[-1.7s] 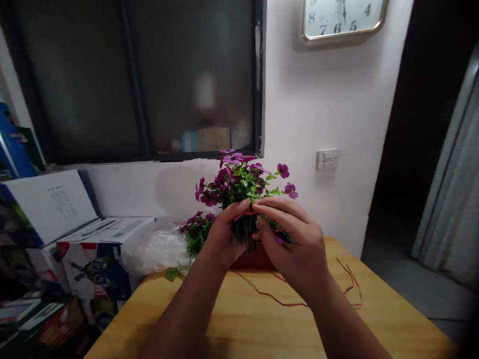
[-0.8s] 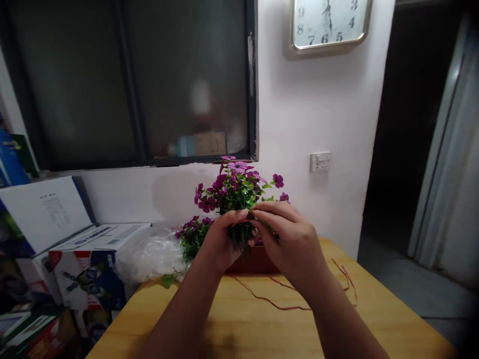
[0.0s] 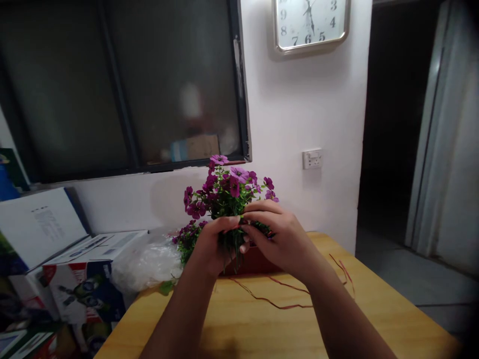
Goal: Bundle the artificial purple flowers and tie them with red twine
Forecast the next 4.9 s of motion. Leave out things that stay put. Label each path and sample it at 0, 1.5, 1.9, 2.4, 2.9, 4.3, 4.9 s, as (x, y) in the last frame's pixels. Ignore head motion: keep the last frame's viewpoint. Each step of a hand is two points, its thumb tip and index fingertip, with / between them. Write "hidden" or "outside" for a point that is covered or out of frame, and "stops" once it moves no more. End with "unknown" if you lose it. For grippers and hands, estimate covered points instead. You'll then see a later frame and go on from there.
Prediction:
bunch of artificial purple flowers: (228, 197) (228, 197) (234, 203) (237, 204) (237, 203) (233, 205) (230, 200)
red twine: (242, 222) (232, 226) (239, 232) (241, 231) (240, 233) (235, 227) (232, 224)
left hand: (238, 218)/(244, 223) (237, 215)/(241, 219) (246, 220)/(251, 226) (248, 223)/(254, 226) (246, 221)/(252, 228) (238, 216)/(247, 220) (233, 213)/(241, 221)
right hand: (248, 223)/(240, 222) (246, 227)/(245, 233) (254, 227)/(258, 239) (257, 231)/(256, 239) (254, 240)/(252, 241) (247, 227)/(249, 236) (246, 227)/(243, 227)

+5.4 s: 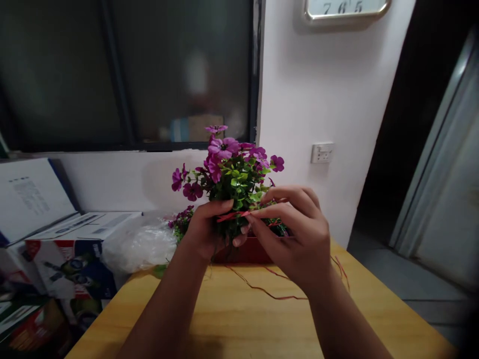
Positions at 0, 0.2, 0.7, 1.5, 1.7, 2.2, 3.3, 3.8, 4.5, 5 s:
bunch of artificial purple flowers: (231, 182) (226, 180) (222, 182) (220, 179) (218, 178) (226, 179) (240, 182) (228, 181) (224, 177) (227, 176)
red twine: (236, 214) (235, 218) (231, 222) (227, 210) (229, 208) (229, 222) (247, 220) (248, 223) (244, 215) (237, 211)
left hand: (231, 201)/(246, 212) (226, 205)/(245, 215) (220, 211)/(239, 219) (238, 193)/(233, 206) (237, 191)/(234, 206) (247, 203)/(242, 211) (247, 207)/(257, 217) (257, 207)/(259, 217) (242, 197)/(254, 209) (241, 194)/(244, 208)
right hand: (257, 218)/(255, 218) (256, 223)/(255, 224) (251, 226)/(248, 213) (239, 238)/(232, 232) (234, 237)/(224, 231) (232, 236)/(228, 236) (265, 218)/(264, 215) (267, 217)/(268, 208) (277, 207)/(282, 209) (257, 218)/(247, 202)

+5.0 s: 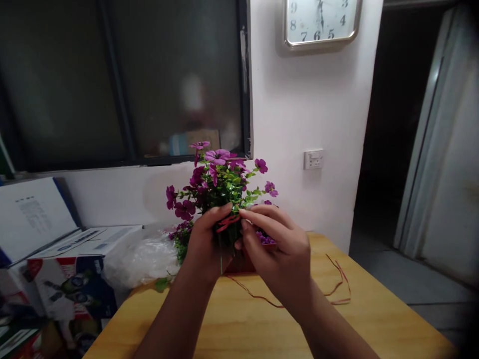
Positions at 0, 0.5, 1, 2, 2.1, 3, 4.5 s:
bunch of artificial purple flowers: (221, 189) (227, 190) (227, 191) (223, 191) (223, 191) (238, 200) (239, 198)
red twine: (231, 220) (236, 222) (234, 221) (235, 224) (236, 226) (240, 234) (243, 232)
left hand: (234, 205)/(237, 217) (241, 208)/(244, 217) (242, 208)/(243, 214) (239, 208)/(238, 216) (240, 209)/(239, 218) (251, 220)/(254, 228) (251, 219)/(255, 226)
right hand: (249, 226)/(239, 212) (251, 222)/(244, 216) (251, 220)/(241, 218) (248, 228)/(244, 216) (249, 228)/(246, 220) (255, 235)/(252, 241) (251, 242)/(251, 237)

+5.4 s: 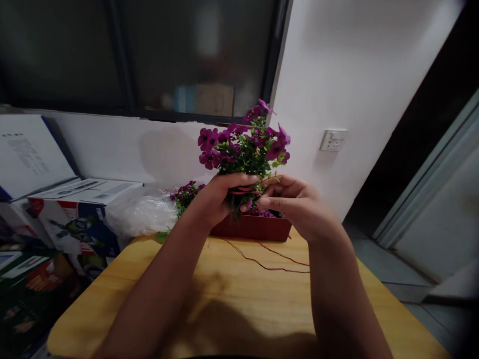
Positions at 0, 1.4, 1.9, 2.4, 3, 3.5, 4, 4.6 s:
bunch of artificial purple flowers: (245, 156) (244, 157) (248, 160) (246, 154) (214, 149) (218, 146) (253, 135) (271, 142)
red twine: (245, 190) (263, 188) (265, 191) (261, 184) hidden hidden (249, 164) (262, 166)
left hand: (257, 177)/(259, 186) (259, 187)/(260, 184) (264, 189)/(260, 190) (258, 179)/(262, 183) (237, 164)/(241, 165) (243, 163)/(242, 164) (234, 152)/(234, 152) (259, 180)/(263, 174)
right hand: (263, 201)/(262, 186) (277, 187)/(282, 197) (268, 182)/(273, 187) (257, 182)/(263, 179) (250, 184)/(241, 196) (235, 188)/(240, 203) (251, 179)/(245, 191) (259, 179)/(255, 182)

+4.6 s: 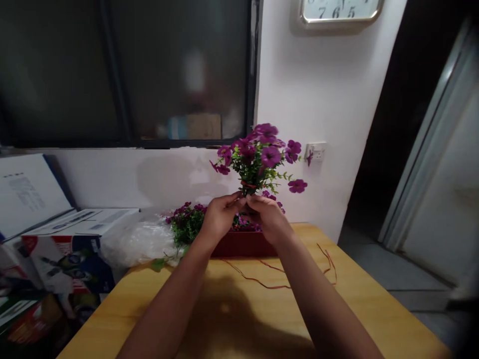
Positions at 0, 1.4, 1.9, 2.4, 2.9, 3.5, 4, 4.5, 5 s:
bunch of artificial purple flowers: (254, 164) (262, 161) (254, 158) (244, 181) (255, 207) (254, 214) (231, 188) (240, 198) (247, 206)
red twine: (249, 185) (250, 181) (251, 178) (267, 187) (268, 200) (257, 197) (235, 169) hidden hidden
left hand: (247, 199)/(252, 193) (246, 198)/(239, 185) (245, 195)/(234, 185) (225, 192)/(197, 150) (261, 225)/(257, 181) (248, 215)/(247, 204) (231, 189)/(230, 189) (225, 187)/(226, 188) (247, 217)/(242, 197)
right hand: (246, 199)/(245, 201) (248, 196)/(245, 200) (253, 194)/(246, 195) (274, 192)/(271, 194) (283, 184)/(279, 186) (291, 175)/(290, 168) (225, 221)/(243, 177) unknown

